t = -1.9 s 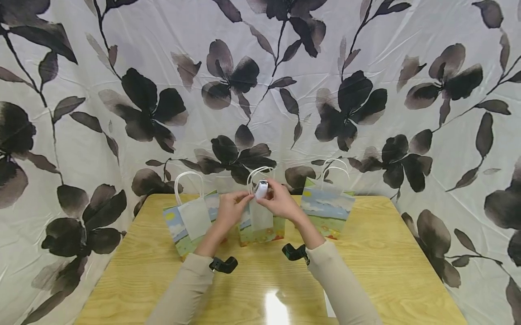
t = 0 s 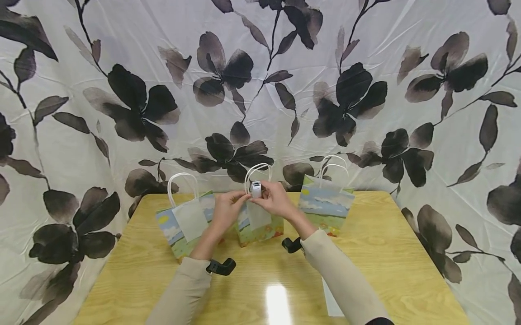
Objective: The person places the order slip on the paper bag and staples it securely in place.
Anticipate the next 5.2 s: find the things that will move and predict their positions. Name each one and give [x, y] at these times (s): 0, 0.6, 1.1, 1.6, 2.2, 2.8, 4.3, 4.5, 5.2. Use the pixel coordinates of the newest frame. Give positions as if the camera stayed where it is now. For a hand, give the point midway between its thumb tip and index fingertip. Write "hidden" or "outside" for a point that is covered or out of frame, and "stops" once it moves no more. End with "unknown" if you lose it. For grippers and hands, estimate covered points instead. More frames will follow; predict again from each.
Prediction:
small white stapler: [256, 190] [262, 189] [294, 192] [311, 204] [332, 208] [368, 218] [377, 237] [377, 241] [375, 244]
left hand: [244, 195] [244, 194] [244, 191] [246, 189] [246, 189] [245, 187] [242, 227] [241, 241] [258, 265]
right hand: [245, 197] [249, 193] [277, 193] [291, 205] [314, 206] [350, 212] [364, 234] [365, 237] [363, 242]

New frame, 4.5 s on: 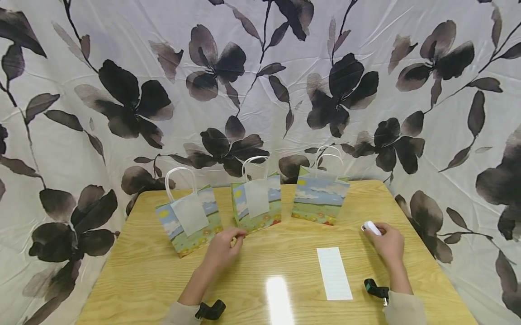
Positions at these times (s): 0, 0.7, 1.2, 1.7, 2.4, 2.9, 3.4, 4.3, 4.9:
white paper order slip: [334, 274] [334, 274] [334, 274] [334, 274] [335, 271] [328, 262] [317, 236] [320, 189] [319, 191]
left hand: [240, 234] [257, 257] [287, 256] [307, 248] [313, 250] [308, 238] [301, 218] [307, 180] [306, 176]
right hand: [360, 226] [358, 230] [357, 232] [360, 230] [352, 229] [337, 221] [321, 218] [334, 180] [333, 181]

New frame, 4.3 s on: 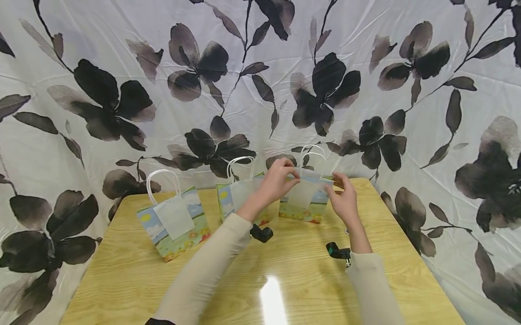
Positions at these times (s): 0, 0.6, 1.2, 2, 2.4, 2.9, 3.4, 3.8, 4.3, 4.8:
small white stapler: [355, 234] [355, 234] [355, 234] [355, 234] [355, 234] [353, 231] [355, 222] [346, 211] [330, 192] [322, 180]
right hand: [320, 178] [319, 180] [313, 182] [317, 183] [341, 211] [342, 229] [342, 221] [338, 203] [316, 188] [307, 180]

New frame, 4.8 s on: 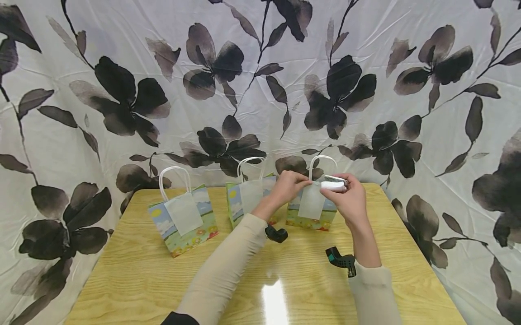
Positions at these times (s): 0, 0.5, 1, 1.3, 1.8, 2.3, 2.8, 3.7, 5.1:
small white stapler: [335, 184] [323, 181] [320, 183] [318, 183] [319, 182] [319, 180] [318, 181] [318, 181] [374, 206]
right hand: [318, 182] [312, 178] [310, 181] [307, 183] [307, 185] [307, 187] [306, 185] [303, 188] [357, 202]

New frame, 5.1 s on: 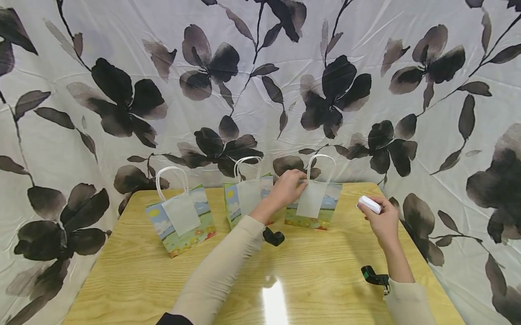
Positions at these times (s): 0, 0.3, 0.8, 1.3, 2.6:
small white stapler: [370, 205] [367, 211] [364, 221] [360, 228] [362, 233]
left hand: [300, 181] [298, 173] [289, 203] [249, 247] [212, 270]
right hand: [354, 201] [353, 207] [349, 217] [345, 223] [347, 229]

